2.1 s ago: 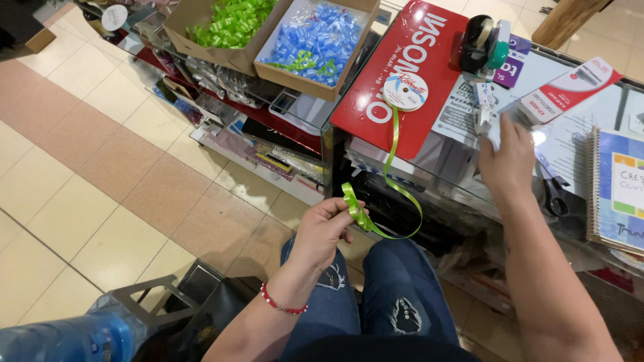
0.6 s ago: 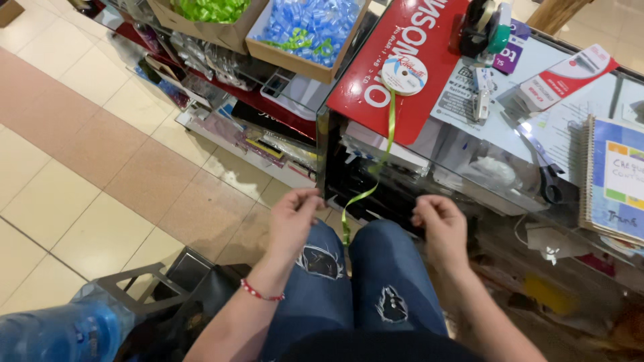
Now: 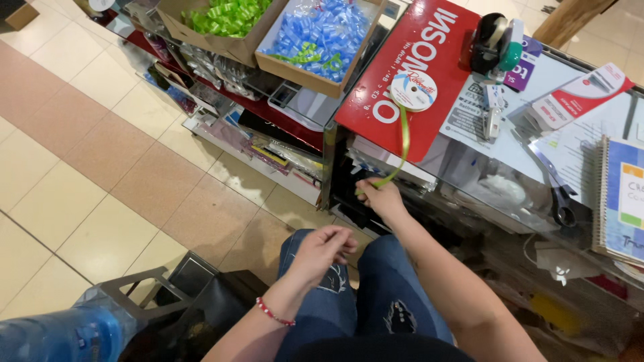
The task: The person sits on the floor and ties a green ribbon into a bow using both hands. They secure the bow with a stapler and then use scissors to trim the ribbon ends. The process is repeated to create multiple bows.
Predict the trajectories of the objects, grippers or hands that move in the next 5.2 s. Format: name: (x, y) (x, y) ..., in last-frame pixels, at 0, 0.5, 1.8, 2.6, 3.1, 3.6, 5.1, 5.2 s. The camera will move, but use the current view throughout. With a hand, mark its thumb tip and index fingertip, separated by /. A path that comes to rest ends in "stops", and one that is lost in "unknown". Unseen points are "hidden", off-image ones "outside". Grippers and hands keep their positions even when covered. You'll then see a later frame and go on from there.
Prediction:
green ribbon bow: (374, 185) (311, 197) (205, 219) hidden hidden (336, 237) (334, 249) (333, 251)
white ribbon spool: (414, 90) (414, 90) (411, 89) (392, 98) (413, 81) (421, 86) stops
left hand: (344, 230)/(351, 231) (291, 176)/(302, 172) (222, 244)/(249, 235) unknown
right hand: (362, 185)/(358, 184) (382, 198)/(368, 202) (401, 119)/(410, 92) (412, 118)/(399, 95) (399, 112)/(411, 90) (382, 224)/(377, 236) (359, 261)/(365, 254) (364, 261)/(370, 251)

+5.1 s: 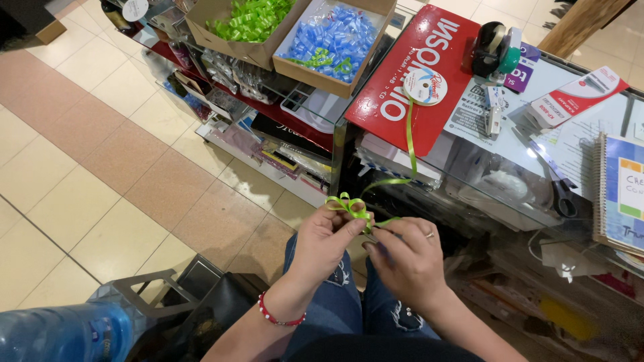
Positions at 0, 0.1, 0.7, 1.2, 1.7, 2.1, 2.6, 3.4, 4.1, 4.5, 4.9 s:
green ribbon bow: (349, 208) (349, 209) (371, 235) (370, 228) (372, 224) (372, 211) (371, 211) (376, 205) (379, 211) (382, 213) (384, 217)
small white stapler: (493, 121) (493, 121) (493, 121) (493, 121) (493, 121) (493, 121) (497, 118) (421, 194) (408, 214) (413, 217) (412, 218)
left hand: (365, 222)/(364, 210) (364, 222)/(365, 212) (366, 231)/(369, 211) (367, 239)/(368, 235) (370, 231)/(371, 228) (364, 224)/(370, 221) (366, 221)/(367, 223) (374, 214)/(373, 213) (376, 218)/(378, 218) (377, 222)/(379, 223) (379, 225)/(381, 227)
right hand: (368, 241)/(374, 234) (373, 241)/(379, 231) (378, 211)/(377, 217) (376, 232)/(372, 229) (400, 210)/(399, 208) (454, 189)/(455, 185) (490, 128)/(505, 118) (434, 197)/(422, 190) (403, 223)/(401, 205) (404, 230)/(409, 208) (404, 231)/(408, 209)

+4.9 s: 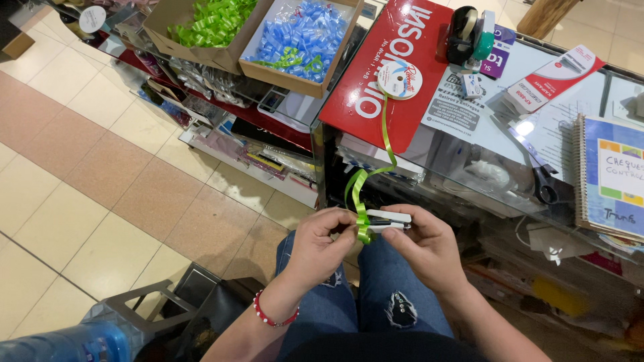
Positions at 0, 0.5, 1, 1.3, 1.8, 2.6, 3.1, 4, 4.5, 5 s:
green ribbon bow: (361, 219) (367, 217) (363, 220) (363, 213) (354, 210) (355, 218) (330, 234) (326, 204) (315, 194) (304, 185)
small white stapler: (387, 220) (388, 217) (383, 223) (387, 214) (420, 177) (453, 114) stops
left hand: (357, 228)/(359, 230) (365, 232)/(364, 220) (369, 230)/(364, 227) (368, 220)/(369, 215) (363, 216)/(362, 211) (358, 225)/(362, 222) (325, 241)/(335, 240) (350, 219)/(348, 213) (336, 202)/(337, 203) (325, 195)/(328, 199)
right hand: (384, 231)/(387, 208) (383, 222)/(382, 209) (381, 227)/(380, 215) (381, 221)/(384, 204) (412, 184)/(420, 166) (427, 136)/(428, 126) (354, 212)/(345, 212) (354, 220)/(349, 228) (369, 222)/(363, 224) (455, 190)/(456, 185)

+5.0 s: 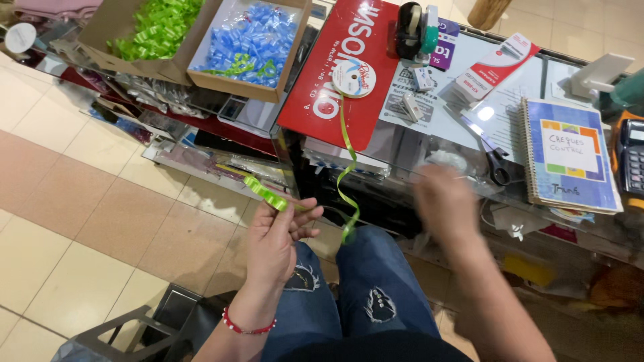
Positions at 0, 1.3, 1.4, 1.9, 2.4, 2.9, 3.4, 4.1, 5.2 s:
green ribbon bow: (266, 193) (254, 196) (255, 194) (247, 196) (257, 200) (259, 204) (279, 198) (319, 194) (322, 198)
black-handled scissors: (491, 156) (419, 215) (373, 228) (305, 265) (312, 256) (330, 241) (488, 142) (492, 157) (492, 157)
left hand: (289, 201)/(293, 205) (272, 201)/(282, 198) (273, 200)/(282, 195) (271, 199)/(276, 190) (280, 206)/(285, 194) (279, 205)/(287, 194) (297, 206)/(306, 202) (320, 216)/(326, 217) (317, 204)/(318, 201)
right hand: (418, 181)/(419, 176) (428, 239)/(427, 214) (396, 257)/(385, 234) (333, 286)/(311, 271) (335, 271)/(319, 258) (352, 260)/(339, 243) (494, 165)/(505, 154) (378, 193)/(371, 187) (321, 197)/(325, 199)

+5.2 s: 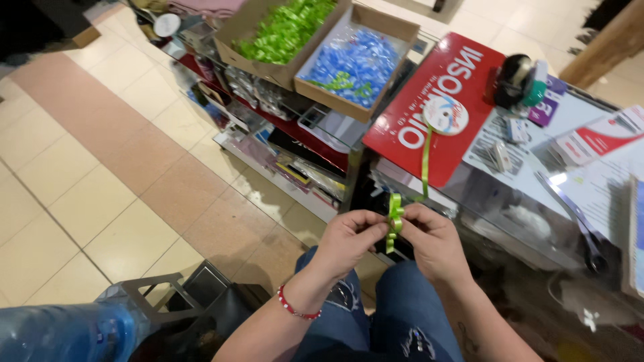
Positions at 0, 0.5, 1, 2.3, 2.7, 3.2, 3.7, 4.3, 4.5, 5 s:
green ribbon bow: (393, 221) (344, 155) (266, 28) hidden hidden hidden hidden hidden hidden hidden
white ribbon spool: (445, 115) (445, 115) (445, 115) (440, 113) (436, 125) (434, 122) (430, 115) stops
green ribbon strand: (426, 166) (426, 166) (426, 166) (406, 151) (388, 162) (372, 178) (365, 191) (370, 208) (374, 209) (391, 206)
left hand: (387, 226)/(387, 223) (339, 164)/(345, 164) (268, 47)/(274, 48) (403, 159)/(401, 157) (373, 172)/(376, 170) (355, 188)/(358, 180) (348, 205)/(353, 198) (358, 221)/(366, 214) (362, 225)/(370, 217) (374, 232)/(382, 220)
right hand: (392, 220)/(396, 223) (443, 185)/(442, 172) (474, 183)/(471, 181) (443, 144)/(447, 125) (439, 144)/(448, 124) (430, 146)/(436, 127) (429, 145)/(437, 126) (424, 147)/(432, 124) (423, 147)/(434, 120) (409, 223)/(396, 212)

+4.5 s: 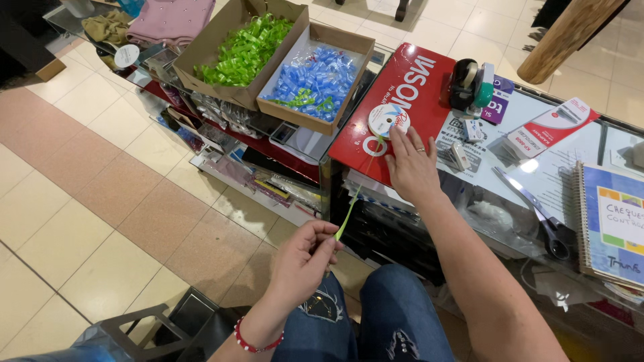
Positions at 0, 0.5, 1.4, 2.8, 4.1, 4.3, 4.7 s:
green ribbon strand: (343, 223) (359, 219) (380, 254) (380, 253) (370, 271) (362, 276) (362, 275)
left hand: (332, 241)/(339, 232) (344, 246)/(351, 234) (336, 261)/(344, 240) (343, 294)/(361, 274) (346, 280)/(361, 270) (346, 276)/(356, 269) (348, 268)/(357, 265)
right hand: (388, 155)/(396, 129) (380, 232)/(368, 223) (371, 270)/(351, 272) (352, 294)/(358, 327) (363, 293)/(353, 299) (369, 285)/(364, 288) (372, 296)/(365, 288)

